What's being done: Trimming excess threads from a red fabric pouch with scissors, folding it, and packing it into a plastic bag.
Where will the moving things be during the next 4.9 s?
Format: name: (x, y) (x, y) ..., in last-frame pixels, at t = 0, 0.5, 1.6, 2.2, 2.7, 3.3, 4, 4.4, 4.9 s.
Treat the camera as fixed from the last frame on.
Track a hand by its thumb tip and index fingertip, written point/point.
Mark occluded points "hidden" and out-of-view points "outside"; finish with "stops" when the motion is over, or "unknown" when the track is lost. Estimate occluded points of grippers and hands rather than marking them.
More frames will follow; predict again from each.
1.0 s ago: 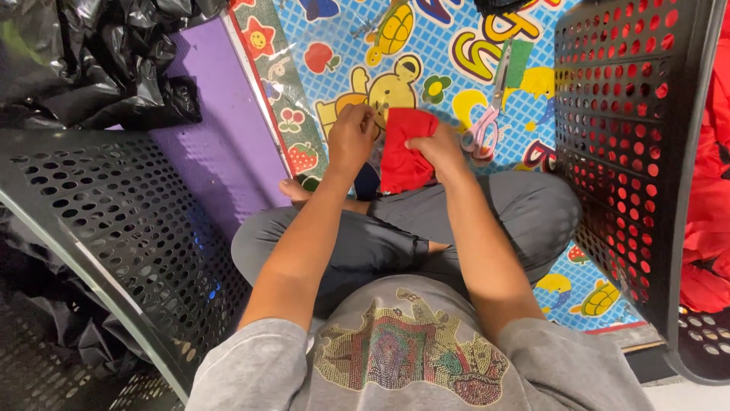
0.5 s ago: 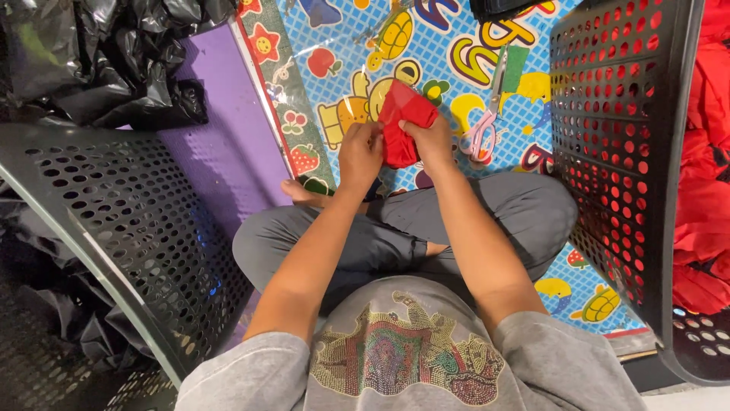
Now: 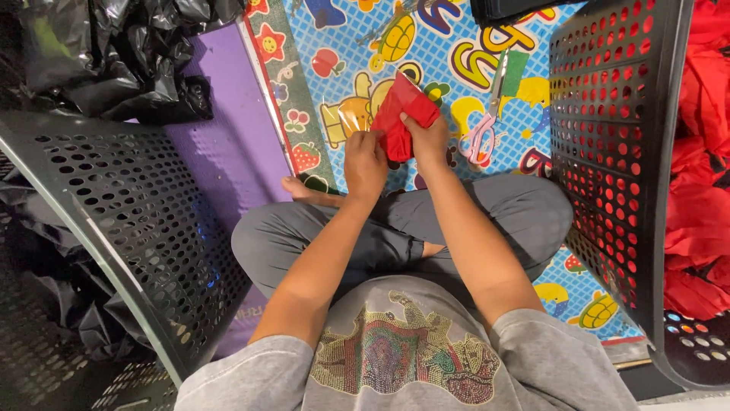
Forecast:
red fabric pouch: (403, 115) (398, 115) (380, 116) (363, 117) (375, 114) (372, 110) (373, 100) (372, 103) (354, 112)
clear plastic bag: (382, 108) (380, 111) (375, 113) (371, 114) (375, 116) (375, 111) (375, 105) (373, 106) (359, 114)
left hand: (375, 143)/(380, 132) (378, 144)/(375, 135) (382, 139)/(367, 137) (412, 119)/(410, 118) (364, 129)/(332, 134) (378, 138)/(347, 125) (365, 121)/(318, 122) (391, 140)/(382, 136) (415, 124)/(410, 120)
right hand: (398, 111)/(417, 106) (398, 117)/(405, 106) (386, 118)/(394, 112) (392, 127)/(400, 140) (391, 119)/(396, 112) (387, 125)/(391, 112) (393, 117)/(400, 101) (393, 112)/(394, 104) (399, 119)/(393, 115)

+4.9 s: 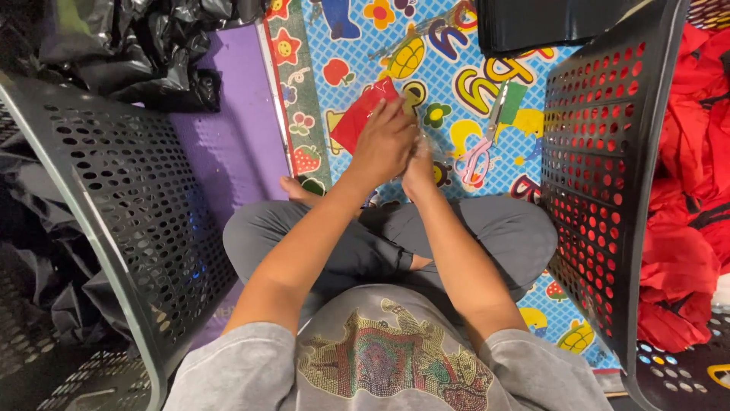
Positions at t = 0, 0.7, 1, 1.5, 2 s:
red fabric pouch: (363, 116) (368, 133) (362, 145) (357, 144) (329, 133)
clear plastic bag: (367, 119) (374, 133) (369, 144) (364, 144) (339, 131)
left hand: (420, 136)/(416, 131) (360, 134)/(354, 102) (357, 149)/(356, 118) (363, 149)/(357, 121) (334, 130)/(322, 113)
right hand: (405, 130)/(399, 125) (380, 138)/(393, 131) (377, 145)/(385, 136) (379, 137)/(382, 137) (414, 127)/(415, 120)

